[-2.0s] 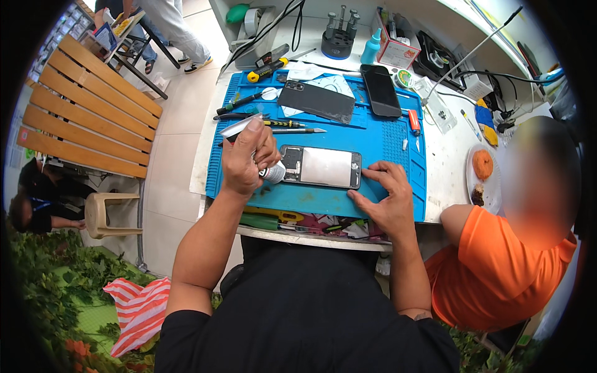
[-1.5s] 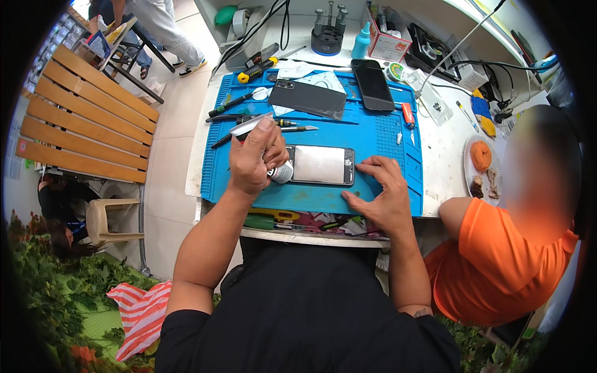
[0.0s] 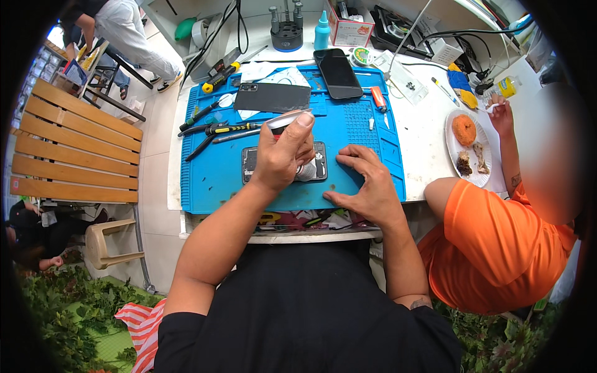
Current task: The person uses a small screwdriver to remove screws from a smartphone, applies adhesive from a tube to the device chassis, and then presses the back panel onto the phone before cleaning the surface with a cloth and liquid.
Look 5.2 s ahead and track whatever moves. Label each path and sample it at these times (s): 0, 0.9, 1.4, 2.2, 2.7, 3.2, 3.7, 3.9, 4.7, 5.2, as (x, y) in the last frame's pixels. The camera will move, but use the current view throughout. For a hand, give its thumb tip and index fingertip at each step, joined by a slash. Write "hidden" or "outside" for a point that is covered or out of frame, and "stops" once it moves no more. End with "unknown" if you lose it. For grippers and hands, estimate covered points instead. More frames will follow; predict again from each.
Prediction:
white adhesive tube: (298, 149) (313, 140) (313, 129) (309, 113) (301, 111) (282, 117) (284, 116) (254, 115) (389, 190) (354, 174)
small white tube cap: (371, 123) (371, 123) (371, 123) (371, 123) (371, 123) (371, 123) (371, 123) (371, 123) (345, 132) (321, 140)
left hand: (305, 114)/(300, 141) (321, 100)/(309, 134) (317, 89)/(307, 122) (311, 73)/(303, 110) (293, 65)/(293, 99) (254, 69)/(266, 97) (263, 73)/(277, 99) (195, 92)/(237, 96) (371, 132)/(374, 123) (316, 137)/(321, 134)
right hand: (329, 194)/(340, 159) (329, 193)/(344, 172) (329, 194)/(354, 181) (329, 194)/(356, 183) (329, 194)/(357, 185) (327, 193)/(357, 184) (328, 189)/(355, 183) (334, 184)/(340, 174) (384, 176)/(384, 168) (323, 184)/(338, 159)

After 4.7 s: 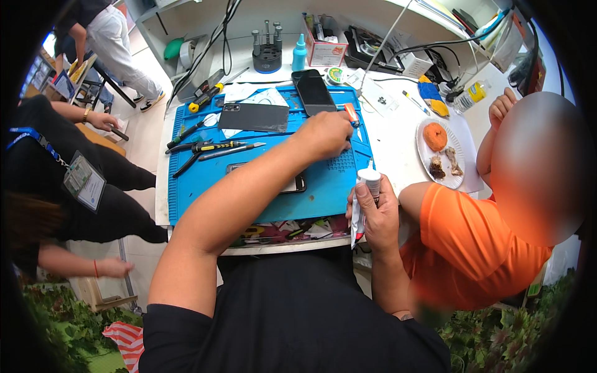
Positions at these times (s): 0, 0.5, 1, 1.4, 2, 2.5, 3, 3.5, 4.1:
white adhesive tube: (364, 198) (330, 184) (303, 188) (303, 190) (303, 196) (301, 203) (294, 217) (290, 227) (288, 244)
small white tube cap: (319, 147) (299, 155) (276, 178) (277, 180) (272, 186) (265, 194) (269, 214) (266, 227) (256, 248)
left hand: (345, 146)/(347, 138) (293, 152)/(298, 149) (263, 171)/(261, 166) (267, 172)/(264, 168) (265, 184)/(263, 177) (262, 199)/(258, 185) (266, 221)/(259, 214) (267, 231)/(261, 228) (256, 251)/(255, 244)
right hand: (358, 185)/(358, 178) (302, 195)/(315, 172) (279, 205)/(290, 177) (279, 206)/(290, 179) (285, 212)/(294, 184) (285, 223)/(289, 196) (289, 231)/(289, 208) (291, 238)/(286, 217) (286, 259)/(284, 231)

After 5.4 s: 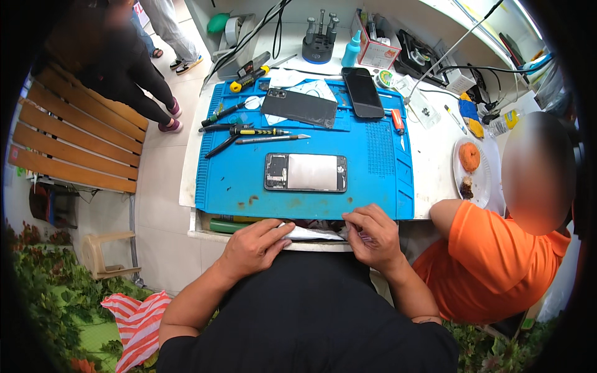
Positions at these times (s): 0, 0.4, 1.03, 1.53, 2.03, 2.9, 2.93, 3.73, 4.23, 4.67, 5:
dark phone back panel: (299, 107) (299, 107) (312, 99) (377, 127) (376, 137) (395, 131) stops
yellow and black precision screwdriver: (259, 131) (259, 131) (262, 136) (261, 143) (243, 81) (260, 92) (266, 90) (275, 98) (291, 67) stops
silver craft knife: (272, 138) (272, 138) (272, 138) (280, 144) (262, 73) (319, 118) (323, 117) (364, 103) (379, 91) (375, 93) (369, 96)
white and blue flat packet: (313, 90) (313, 90) (313, 90) (313, 90) (313, 90) (313, 90) (313, 90) (304, 90) (308, 74) (303, 74) (303, 74)
left hand: (288, 242)/(292, 227) (260, 210)/(263, 197) (249, 146)/(256, 130) (249, 150)/(247, 141) (234, 100)/(228, 98) (256, 102)/(254, 93) (265, 104)/(259, 92) (283, 116)/(269, 91) (288, 70)/(286, 65) (285, 70)/(287, 62) (280, 78)/(277, 68)
right hand: (351, 224)/(348, 216) (368, 184)/(367, 171) (334, 126)/(337, 93) (383, 168)/(401, 138) (387, 172)/(398, 139) (329, 79)/(322, 92) (332, 78)/(326, 92) (381, 73)/(371, 84) (388, 73)/(373, 69) (379, 76)/(368, 68) (373, 74)/(358, 71)

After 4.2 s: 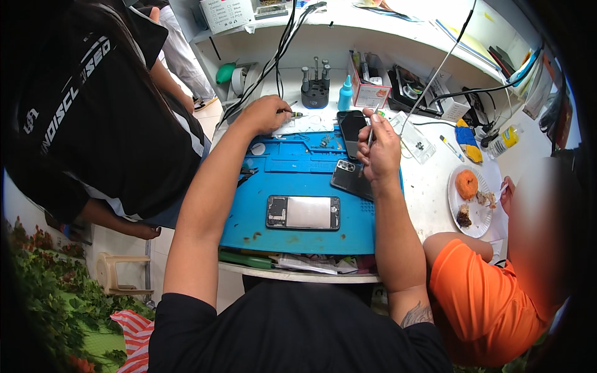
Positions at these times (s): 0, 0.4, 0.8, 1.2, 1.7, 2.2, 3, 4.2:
silver craft knife: (371, 132) (367, 135) (359, 138) (335, 164) (276, 143) (283, 139) stops
green and black screwdriver: (234, 157) (234, 157) (234, 157) (234, 157) (234, 157) (219, 152) (249, 129) (244, 129)
left hand: (290, 117)/(289, 111) (287, 117)/(290, 109) (281, 127)/(279, 116) (316, 194)/(317, 184) (248, 140)/(246, 130) (223, 157)/(223, 138) (262, 137)/(251, 122) (256, 136)/(238, 113)
right hand: (376, 115)/(363, 113) (368, 119)/(359, 112) (360, 119)/(348, 116) (345, 140)/(334, 127) (368, 165)/(365, 154) (358, 178)/(355, 164) (384, 180)/(384, 170) (293, 77)/(265, 10)

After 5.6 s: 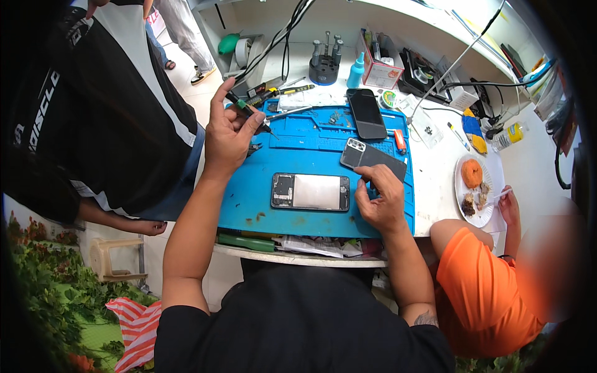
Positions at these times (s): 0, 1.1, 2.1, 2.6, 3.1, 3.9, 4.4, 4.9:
green and black screwdriver: (244, 108) (234, 168) (220, 179) (216, 171) (224, 173) (238, 164) (238, 182) (238, 183)
left hand: (260, 115)/(232, 83) (241, 166)/(212, 143) (225, 176)/(196, 155) (226, 169)/(194, 150) (236, 172)/(203, 150) (251, 165)/(223, 139) (253, 185)/(222, 157) (254, 186)/(221, 158)
right hand: (363, 182)/(359, 171) (351, 204)/(355, 166) (339, 215)/(342, 164) stops

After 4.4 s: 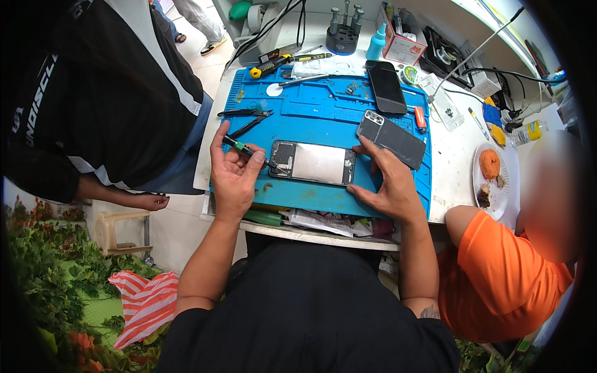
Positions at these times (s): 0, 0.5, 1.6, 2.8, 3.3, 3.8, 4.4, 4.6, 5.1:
dark phone back panel: (392, 140) (392, 140) (392, 140) (392, 140) (386, 137) (366, 126) (321, 105) (327, 108) (324, 97)
green and black screwdriver: (245, 149) (246, 150) (283, 170) (255, 157) (272, 92) (256, 113) (256, 113) (256, 113) hidden
left hand: (261, 153)/(229, 123) (262, 155)/(229, 124) (284, 165)/(300, 151) (261, 160)/(269, 150) (269, 96)/(272, 90) (309, 133)/(313, 89) (288, 127)/(281, 76) (293, 127)/(284, 76) (303, 109)/(291, 69)
right hand: (353, 188)/(363, 134) (353, 189)/(362, 135) (352, 189)/(361, 136) (357, 193)/(364, 139) (391, 159)/(404, 117) (372, 154)/(386, 98) (372, 143)/(380, 93) (353, 139)/(353, 99) (353, 118)/(358, 115)

